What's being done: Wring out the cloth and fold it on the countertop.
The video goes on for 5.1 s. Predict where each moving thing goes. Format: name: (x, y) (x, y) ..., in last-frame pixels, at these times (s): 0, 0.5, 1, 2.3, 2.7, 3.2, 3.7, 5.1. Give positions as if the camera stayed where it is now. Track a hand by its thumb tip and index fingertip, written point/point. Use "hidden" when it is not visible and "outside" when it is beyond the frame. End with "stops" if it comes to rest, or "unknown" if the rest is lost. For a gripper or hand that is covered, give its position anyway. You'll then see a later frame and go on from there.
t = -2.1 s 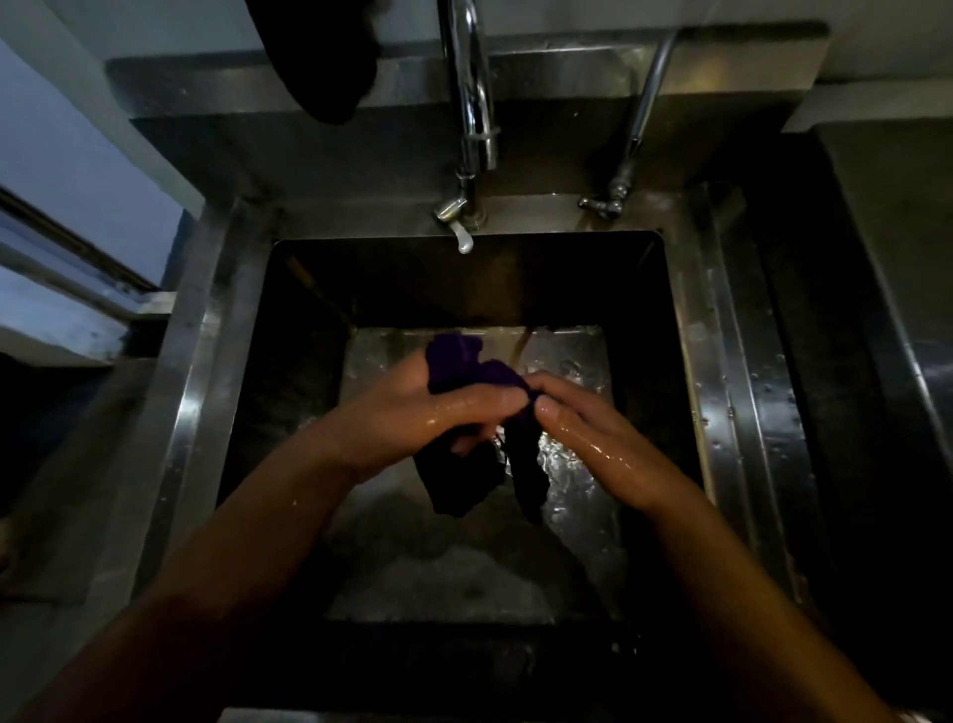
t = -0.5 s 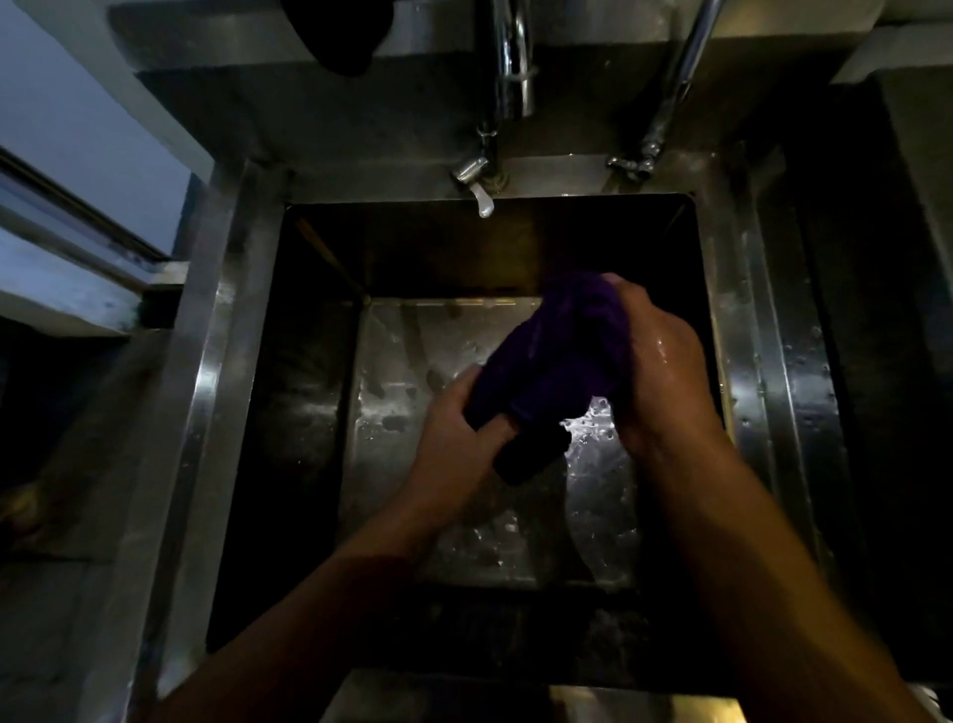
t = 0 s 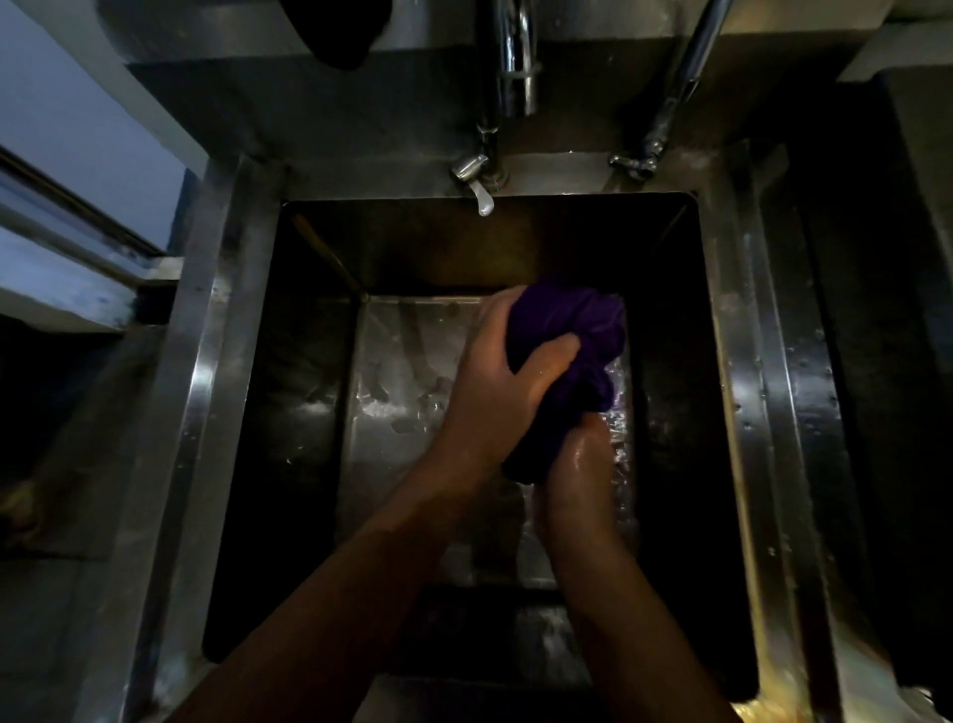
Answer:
purple cloth: (566, 373) (481, 369) (543, 430) (502, 445) (486, 435) (488, 435) (509, 435) (514, 425)
left hand: (574, 338)/(551, 285) (528, 375)/(515, 352) (559, 453)/(601, 469) (510, 501)/(527, 485) (510, 472)/(512, 477) (488, 458)/(468, 437) (515, 459)/(502, 427) (520, 445)/(505, 389)

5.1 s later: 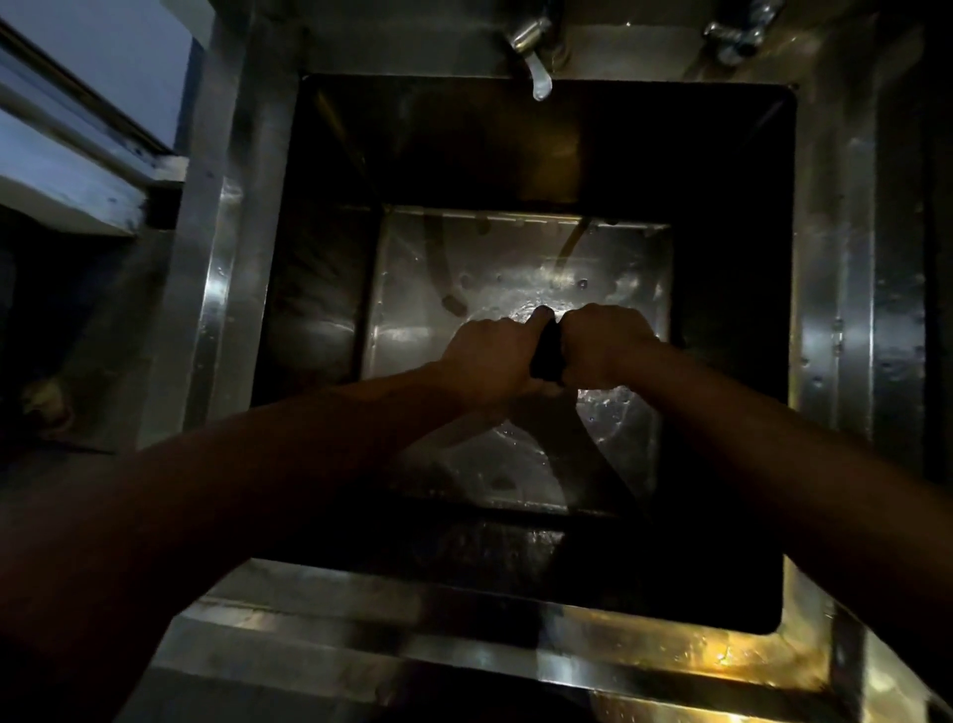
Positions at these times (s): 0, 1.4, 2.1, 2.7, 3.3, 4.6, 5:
purple cloth: (548, 350) (513, 348) (549, 310) (533, 377) (550, 302) (795, 180) hidden
left hand: (554, 371)/(542, 312) (523, 381)/(496, 380) (558, 355)/(548, 361) (576, 383)/(572, 414) (543, 313)/(532, 286) (786, 73)/(831, 22) unknown
right hand: (554, 375)/(569, 354) (520, 370)/(529, 345) (568, 333)/(582, 317) (541, 370)/(519, 281) (551, 332)/(567, 335) (879, 199)/(754, 207) outside

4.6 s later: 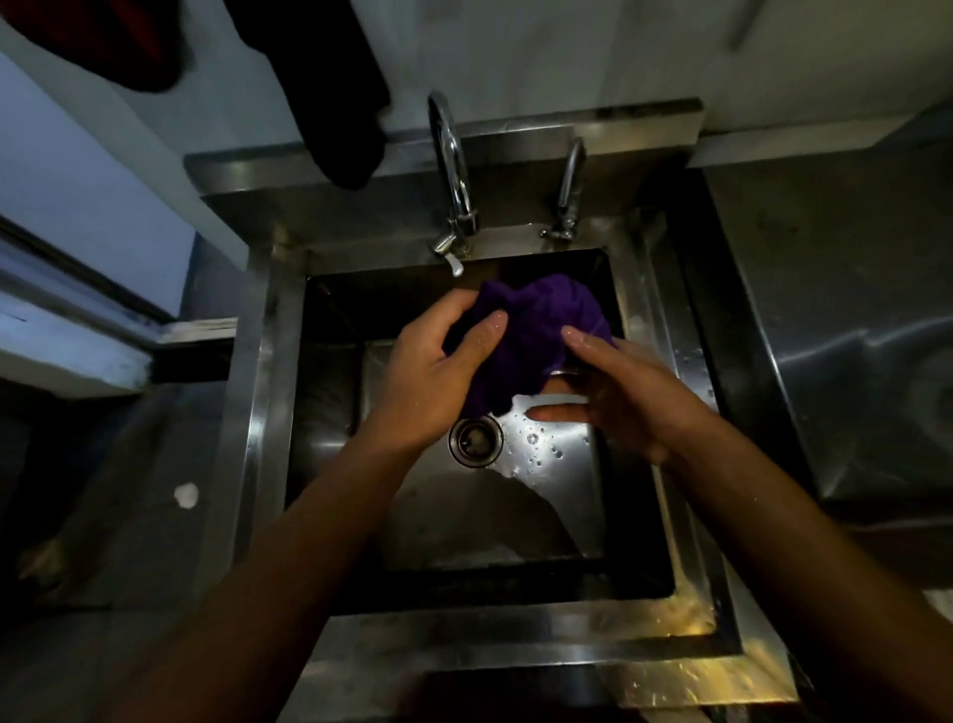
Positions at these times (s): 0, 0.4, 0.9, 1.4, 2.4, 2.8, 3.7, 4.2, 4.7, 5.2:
purple cloth: (527, 337) (551, 357) (568, 326) (477, 465) (642, 694) outside hidden hidden outside outside
left hand: (499, 316)/(511, 298) (469, 261)/(491, 244) (520, 167)/(570, 147) (319, 178)/(491, 198) (558, 577)/(612, 587) outside unknown
right hand: (558, 339)/(536, 340) (619, 391)/(621, 384) (511, 483)/(549, 401) (437, 507)/(471, 497) (865, 679)/outside outside unknown

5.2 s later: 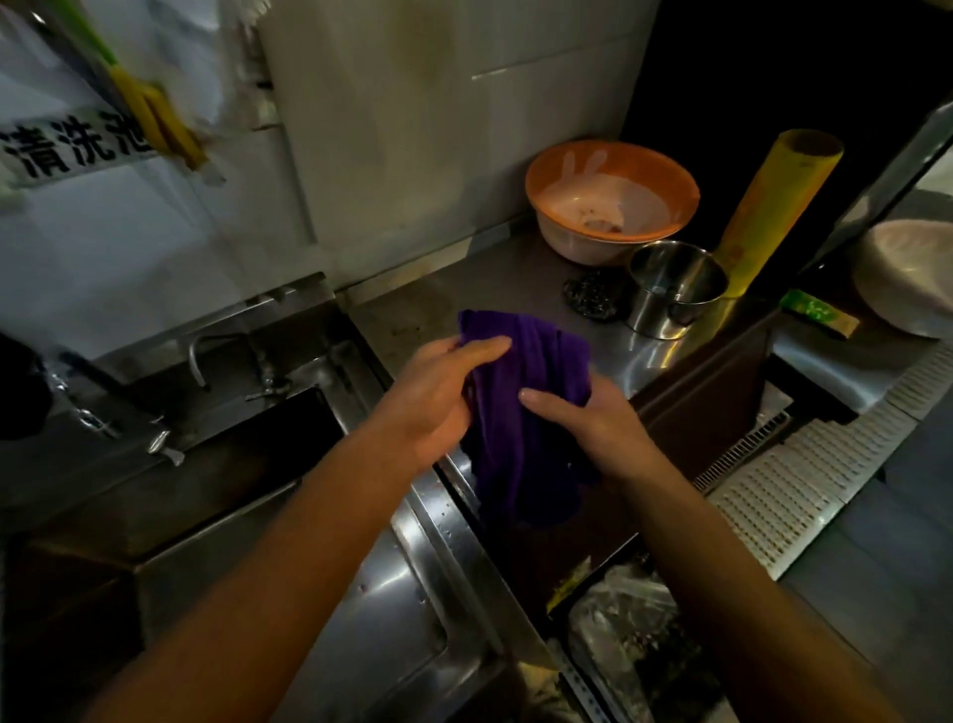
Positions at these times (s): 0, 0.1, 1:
purple cloth: (526, 410) (538, 406) (511, 385)
left hand: (507, 348)/(517, 345) (505, 335)/(512, 343) (490, 360)/(472, 345)
right hand: (519, 398)/(525, 371) (543, 375)/(548, 362) (511, 365)/(520, 340)

